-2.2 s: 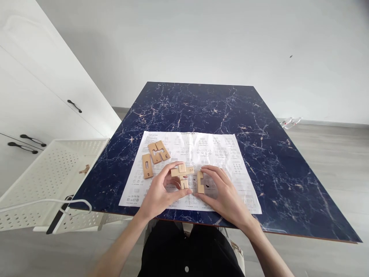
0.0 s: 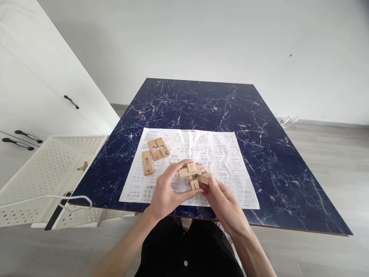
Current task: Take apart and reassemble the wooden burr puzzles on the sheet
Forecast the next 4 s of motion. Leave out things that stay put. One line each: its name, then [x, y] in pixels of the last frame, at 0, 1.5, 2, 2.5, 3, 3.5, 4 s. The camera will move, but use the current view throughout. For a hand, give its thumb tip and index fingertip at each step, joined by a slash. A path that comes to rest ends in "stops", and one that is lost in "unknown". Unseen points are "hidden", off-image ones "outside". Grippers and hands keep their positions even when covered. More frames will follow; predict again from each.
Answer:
small pale notched wooden block: [193, 177] [190, 180] [191, 186] [203, 173] [237, 140] stops
small pale notched wooden block: [190, 171] [188, 175] [187, 182] [201, 171] [237, 139] stops
small pale notched wooden block marked 2: [203, 178] [190, 183] [191, 186] [204, 173] [238, 138] stops
left hand: [202, 190]/[192, 162] [198, 196]/[191, 166] [198, 204]/[195, 170] [198, 204]/[191, 158] [164, 168]/[155, 147] [154, 173]/[145, 151] [155, 169]/[144, 149]
right hand: [210, 175]/[192, 171] [203, 183]/[200, 167] [198, 179]/[202, 193] [212, 169]/[217, 187] [243, 140]/[244, 146] [239, 147]/[244, 144] [176, 164]/[174, 163]

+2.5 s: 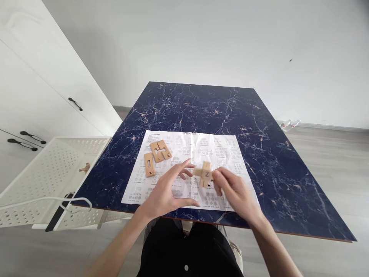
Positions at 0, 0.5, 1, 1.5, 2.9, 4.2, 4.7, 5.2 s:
small pale notched wooden block: [205, 175] [239, 143] stops
small pale notched wooden block: [203, 173] [239, 142] stops
small pale notched wooden block marked 2: [206, 175] [240, 141] stops
flat wooden piece with closed slot: [149, 165] [149, 165] [148, 164] [149, 164] [164, 176] [184, 193] [182, 200] [142, 170]
flat wooden piece with C-shaped notch: [165, 150] [165, 150] [165, 150] [165, 150] [179, 176] [182, 189] [182, 194] [148, 168]
left hand: [200, 206]/[193, 160] [166, 170]/[158, 148] [156, 175]/[148, 152] [158, 171]/[146, 151] [169, 196]/[159, 153] [185, 221]/[180, 173] [174, 195]/[185, 188] [136, 162]/[148, 167]
right hand: [214, 171]/[218, 189] [244, 143]/[246, 149] [241, 150]/[245, 147] [178, 166]/[176, 165] [187, 175]/[191, 186] [194, 191]/[186, 196] [189, 192]/[207, 204] [166, 159]/[167, 159]

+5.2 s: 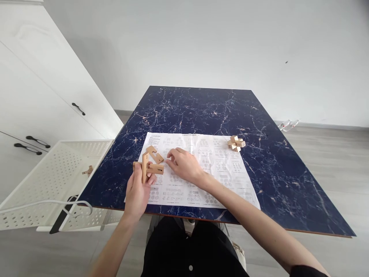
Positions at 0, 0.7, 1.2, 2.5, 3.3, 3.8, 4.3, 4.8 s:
flat wooden piece with closed slot: [145, 168] [149, 169] [160, 177] [170, 178] [174, 181] [178, 181] [179, 184] [191, 180]
flat wooden piece with C-shaped notch: [150, 168] [153, 173] [168, 186] [173, 193] [177, 191] [180, 192] [181, 194] [192, 190]
flat wooden piece with C-shaped notch: [155, 155] [169, 147] [169, 170] [172, 178] [173, 182] [177, 184] [176, 184] [187, 184]
left hand: [139, 162]/[150, 166] [140, 162]/[155, 167] [162, 169]/[171, 174] [167, 167]/[168, 176] [169, 164]/[179, 171] [173, 172]/[183, 170] [173, 165]/[182, 170] [174, 162]/[186, 165]
right hand: [167, 160]/[168, 160] [175, 144]/[175, 151] [178, 159]/[175, 164] [178, 173]/[178, 176] [183, 171]/[183, 172] [182, 173]/[183, 174] [183, 175]/[183, 178] [198, 174]/[198, 179]

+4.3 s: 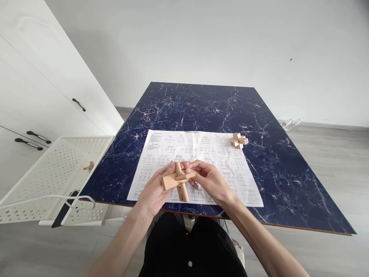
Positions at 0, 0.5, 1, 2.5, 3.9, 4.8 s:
flat wooden piece with closed slot: [180, 179] [193, 176] [257, 155] [259, 151] stops
flat wooden piece with C-shaped notch: [183, 189] [194, 186] [257, 154] [260, 150] stops
flat wooden piece with C-shaped notch: [178, 179] [189, 180] [257, 155] [260, 152] stops
left hand: [175, 161]/[184, 166] [176, 158]/[187, 161] [168, 163]/[170, 163] [152, 162]/[150, 161] stops
right hand: [185, 171]/[184, 174] [200, 170]/[200, 176] [266, 154]/[268, 156] [229, 178]/[229, 182] [229, 178]/[228, 182] [240, 139]/[239, 141]

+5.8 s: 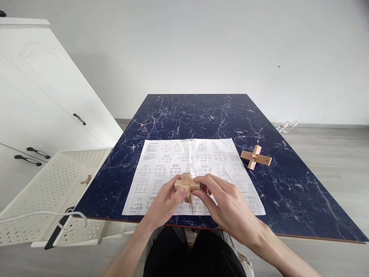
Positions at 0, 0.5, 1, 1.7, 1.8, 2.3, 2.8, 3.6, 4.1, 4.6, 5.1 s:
small pale notched wooden block: [187, 187] [186, 188] [188, 197] [187, 192] [185, 190] [168, 180] [183, 181] [186, 178] [178, 177] [184, 182] hidden
small pale notched wooden block: [187, 185] [187, 186] [188, 192] [189, 185] [188, 182] [169, 165] [179, 172] [203, 160] [191, 173] [188, 179] [148, 148]
small pale notched wooden block marked 2: [187, 185] [187, 186] [188, 193] [188, 188] [185, 185] [190, 175] [147, 148] stops
left hand: [189, 185]/[194, 188] [190, 196]/[192, 182] [182, 187]/[195, 203] [180, 179]/[197, 198] [176, 173]/[195, 194] [162, 164]/[163, 184] [171, 170]/[174, 186] [175, 178]/[172, 202] [186, 191]/[172, 191] [197, 188]/[197, 171] [153, 151]/[148, 143]
right hand: [196, 189]/[193, 186] [195, 189]/[203, 201] [197, 192]/[194, 195] [196, 187]/[194, 184] [193, 188]/[193, 180] [194, 182]/[194, 179] [183, 189]/[183, 185] [208, 168]/[211, 172] [203, 178]/[203, 180] [204, 189]/[199, 186] [203, 189]/[199, 188]

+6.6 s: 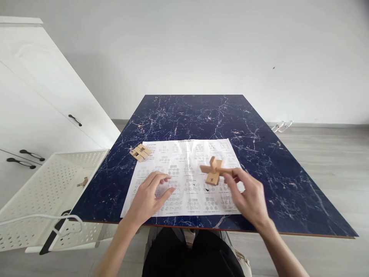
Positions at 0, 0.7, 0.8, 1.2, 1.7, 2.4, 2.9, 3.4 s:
flat wooden piece with closed slot: [214, 173] [182, 195] [179, 192] [176, 196] [174, 198] [174, 200] [183, 194] [190, 193]
flat wooden piece with C-shaped notch: [213, 165] [180, 188] [176, 185] [174, 192] [173, 194] [172, 196] [180, 186] [190, 180]
flat wooden piece with C-shaped notch: [216, 170] [183, 191] [180, 188] [179, 193] [178, 194] [178, 194] [183, 190] [186, 187]
left hand: [174, 188]/[171, 182] [190, 218]/[183, 175] [186, 214]/[179, 173] [174, 228]/[179, 175] [169, 229]/[179, 174] [166, 225]/[185, 179] [196, 210]/[186, 176] [196, 215]/[187, 171]
right hand: [227, 175]/[227, 182] [195, 193]/[191, 196] [191, 194]/[189, 189] [187, 198]/[191, 209] [186, 205]/[188, 218] [186, 202]/[190, 219] [197, 190]/[196, 193] [201, 186]/[199, 195]

